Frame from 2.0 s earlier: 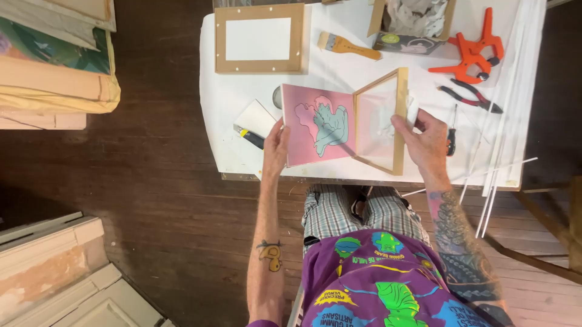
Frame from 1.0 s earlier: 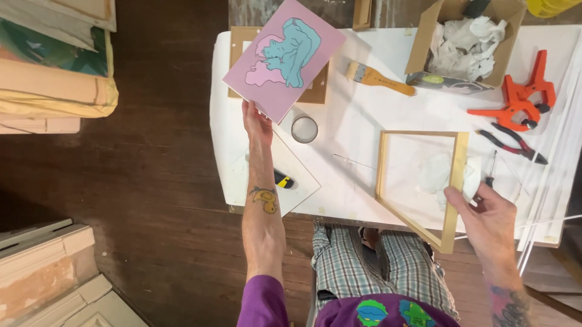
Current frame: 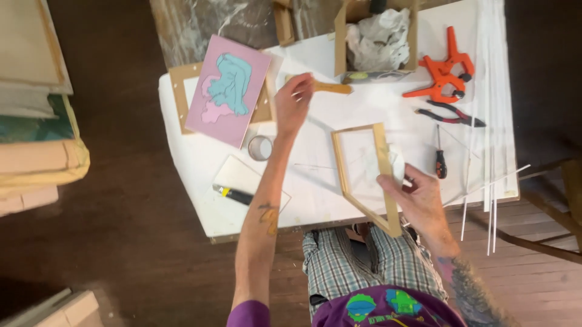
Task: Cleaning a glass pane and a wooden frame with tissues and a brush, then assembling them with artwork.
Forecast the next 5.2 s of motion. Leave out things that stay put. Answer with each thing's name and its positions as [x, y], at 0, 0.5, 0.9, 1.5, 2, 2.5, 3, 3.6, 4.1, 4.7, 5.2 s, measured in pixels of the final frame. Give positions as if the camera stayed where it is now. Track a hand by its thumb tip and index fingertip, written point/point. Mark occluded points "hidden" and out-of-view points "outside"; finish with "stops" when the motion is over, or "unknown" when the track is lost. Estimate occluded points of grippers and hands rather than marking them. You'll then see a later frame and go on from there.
light wooden frame: [366, 177] [373, 171] [378, 171] [380, 178] [374, 173] [376, 178] [379, 175] [382, 168] [385, 169] [380, 173] [374, 177]
clear glass pane: [364, 176] [370, 171] [375, 170] [377, 179] [371, 174] [374, 178] [376, 175] [379, 168] [382, 168] [377, 172] [372, 178]
folded white tissue: [389, 167] [387, 167] [393, 165] [405, 164] [402, 160] [408, 166] [401, 166] [401, 162] [396, 161] [399, 169] [407, 169]
crumpled white tissue: [364, 44] [364, 44] [367, 37] [335, 152] [323, 194] [320, 191] [381, 21] [399, 15] [399, 15] [399, 15] hidden
crumpled white tissue: hidden hidden hidden hidden hidden hidden hidden hidden [350, 36] [341, 43] [330, 193]
left hand: [313, 89]/[311, 75] [357, 31]/[354, 35] [357, 33]/[360, 27] [318, 168]/[309, 159] [325, 224]/[309, 192] [300, 201]/[331, 182] [368, 38]/[357, 36] [358, 51]/[357, 42] [356, 37]/[356, 15] [340, 76]/[320, 51] [330, 201]/[309, 185]
right hand: [377, 179]/[382, 171] [375, 180]/[374, 174] [380, 178]/[378, 169] [385, 177]/[393, 176] [395, 170]/[402, 171] [390, 178]/[399, 179] [389, 175]/[386, 173] [386, 174]/[382, 171] [384, 172]/[380, 172] [390, 180]/[393, 175] [398, 177]/[404, 177]

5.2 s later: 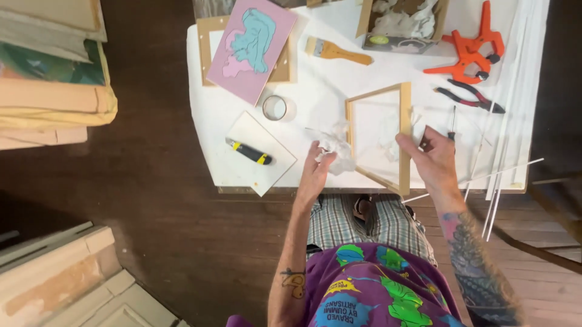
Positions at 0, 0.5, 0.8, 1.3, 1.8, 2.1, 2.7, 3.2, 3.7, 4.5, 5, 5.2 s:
folded white tissue: [412, 132] [413, 127] [412, 126] [409, 128] [408, 132] [408, 131] [409, 130] [410, 126] [406, 126] [400, 128] [395, 130] [394, 129]
crumpled white tissue: [335, 150] [313, 164] [315, 161] [321, 161] [317, 160] [313, 160] [313, 157] [358, 130] [352, 127] [364, 148] stops
left hand: [333, 155]/[317, 141] [318, 180]/[307, 153] [328, 175]/[315, 150] [313, 168]/[315, 150] [319, 169]/[306, 152] [320, 164]/[312, 160] [312, 161]/[307, 153] [364, 138]/[346, 119] [359, 133]/[345, 124] [362, 140]/[354, 132] [381, 152]/[365, 137] [379, 155]/[365, 140]
right hand: [402, 139]/[408, 140] [397, 139]/[405, 140] [402, 138]/[410, 139] [399, 138]/[407, 141] [397, 137]/[405, 143] [396, 139]/[401, 138] [392, 138]/[402, 139] [390, 137]/[399, 138] [391, 138]/[400, 139] [380, 136]/[387, 136] [376, 136]/[383, 136] [372, 136]/[379, 135]

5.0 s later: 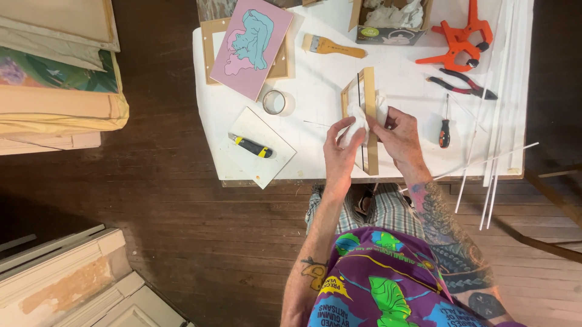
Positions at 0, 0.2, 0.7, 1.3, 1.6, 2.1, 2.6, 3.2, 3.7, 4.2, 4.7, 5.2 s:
light wooden frame: [361, 120] [361, 120] [357, 120] [354, 120] [348, 122] [365, 117] [377, 118] [410, 122] [413, 118] stops
clear glass pane: [355, 121] [354, 120] [352, 122] [347, 123] [336, 124] [293, 129] [283, 130] [278, 123] [255, 148] [253, 139] [314, 139] [332, 136]
folded white tissue: [381, 109] [379, 108] [375, 109] [369, 109] [361, 110] [390, 113] [412, 112] [450, 128] [448, 123] [380, 155] [310, 188] [336, 173]
crumpled white tissue: [354, 125] [353, 126] [351, 128] [346, 131] [335, 129] [297, 138] [289, 134] [249, 165] [250, 199] [247, 206] [279, 202] [282, 193]
left hand: [366, 128]/[353, 117] [366, 133]/[354, 121] [347, 128]/[347, 119] [357, 133]/[343, 120] [344, 131]/[333, 121] [301, 135]/[291, 128] [296, 136]/[289, 133] [247, 158]/[247, 159] [249, 199]/[243, 193] [244, 211]/[236, 204] [283, 203]/[275, 196] [285, 199]/[276, 187]
right hand: [364, 116]/[370, 116] [359, 115]/[367, 115] [352, 116]/[360, 116] [352, 118]/[358, 118] [344, 119]/[351, 122] [372, 119]/[384, 115] [403, 115]/[415, 108] [464, 115]/[476, 134] [469, 113]/[464, 110] [436, 98]/[429, 97] [315, 175]/[308, 177] [357, 160]/[337, 156]

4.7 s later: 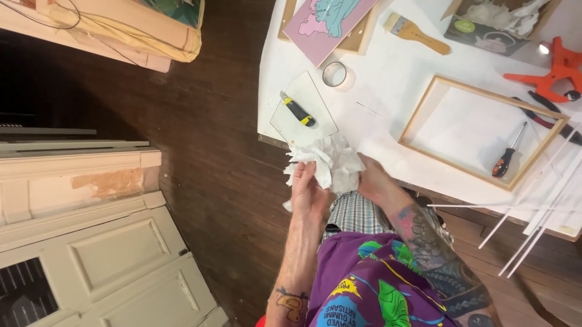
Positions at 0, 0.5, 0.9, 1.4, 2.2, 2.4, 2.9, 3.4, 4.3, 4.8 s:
clear glass pane: [368, 114] [389, 112] [374, 106] [368, 105] [395, 96] [396, 97] [360, 106] [329, 112] [302, 100] [309, 105]
folded white tissue: [344, 165] [379, 150] [405, 139] [400, 127] [409, 128] [410, 128] [395, 128] [369, 128] [375, 55] [267, 112]
crumpled white tissue: [311, 162] [317, 153] [317, 155] [315, 154] [315, 154] [319, 153] [313, 155] [301, 166] [289, 157] [292, 164]
left hand: [315, 164]/[309, 155] [319, 159]/[314, 146] [317, 158]/[313, 148] [315, 159]/[311, 151] [300, 173]/[310, 158] [304, 170]/[309, 143] [308, 169]/[303, 151] [306, 169]/[302, 175] [293, 163]/[293, 174] [299, 171]/[300, 169]
right hand: [354, 154]/[345, 154] [406, 142]/[385, 135] [448, 147]/[412, 115] [403, 144]/[400, 126] [415, 144]/[416, 135] [415, 144]/[416, 135] [395, 138]/[394, 130] [369, 133]/[367, 124] [383, 75]/[383, 67] [270, 123]/[249, 126]

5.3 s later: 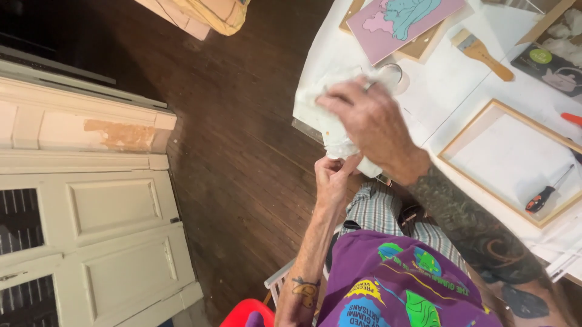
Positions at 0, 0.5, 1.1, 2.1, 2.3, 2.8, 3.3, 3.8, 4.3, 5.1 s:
clear glass pane: [387, 91] [391, 88] [392, 95] [395, 93] [392, 97] [387, 104] [378, 116] [359, 114] [323, 112] [317, 91]
folded white tissue: [341, 94] [327, 119] [362, 83] [368, 116] [369, 91] [418, 29] [348, 108] [336, 108] [516, 50] [354, 155]
crumpled white tissue: [346, 150] [339, 159] [358, 155] [357, 159] [363, 162] [352, 170] [342, 184] [329, 185] [289, 182] [306, 156]
left hand: [362, 155]/[359, 160] [365, 159]/[363, 158] [367, 161]/[362, 162] [376, 162]/[373, 163] [376, 164]/[373, 164] [354, 178]/[353, 176] [347, 188]/[345, 181] [337, 191]/[333, 180] [287, 191]/[289, 180] [308, 163]/[306, 156]
right hand: [334, 102]/[321, 101] [319, 137]/[315, 139] [349, 101]/[348, 100] [333, 148]/[334, 117] [346, 113]/[349, 104] [390, 42]/[389, 33] [324, 125]/[327, 119] [320, 139]/[315, 135] [530, 59]/[537, 34] [354, 165]/[355, 143]

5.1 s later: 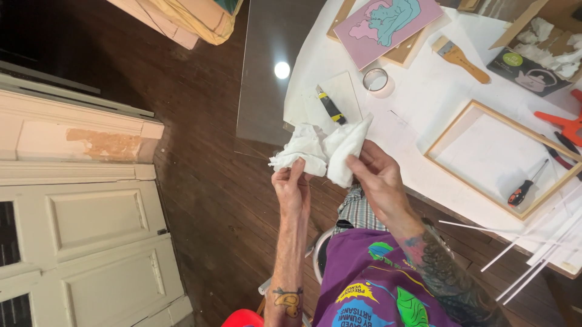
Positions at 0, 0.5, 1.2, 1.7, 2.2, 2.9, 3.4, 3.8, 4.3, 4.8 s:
clear glass pane: [309, 91] [317, 99] [300, 181] [310, 207] [303, 201] [322, 227] [331, 233] [325, 233] stops
folded white tissue: [346, 150] [381, 89] [411, 130] [382, 182] [378, 182] [377, 216] [364, 204] [386, 235] [390, 242] [371, 209]
crumpled white tissue: [300, 154] [304, 174] [278, 218] [284, 235] [258, 223] [309, 207] stops
left hand: [302, 161]/[300, 154] [303, 182]/[300, 173] [275, 226]/[276, 222] [279, 240]/[275, 239] [256, 223]/[255, 225] [301, 192]/[299, 205] [308, 205]/[305, 208] [302, 208]/[300, 212] stops
right hand: [347, 159]/[348, 138] [373, 82]/[378, 78] [422, 124]/[415, 125] [380, 179]/[372, 170] [380, 178]/[374, 169] [375, 218]/[371, 210] [359, 190]/[361, 187] [381, 237]/[387, 238] [387, 244]/[388, 245] [369, 208]/[371, 211]

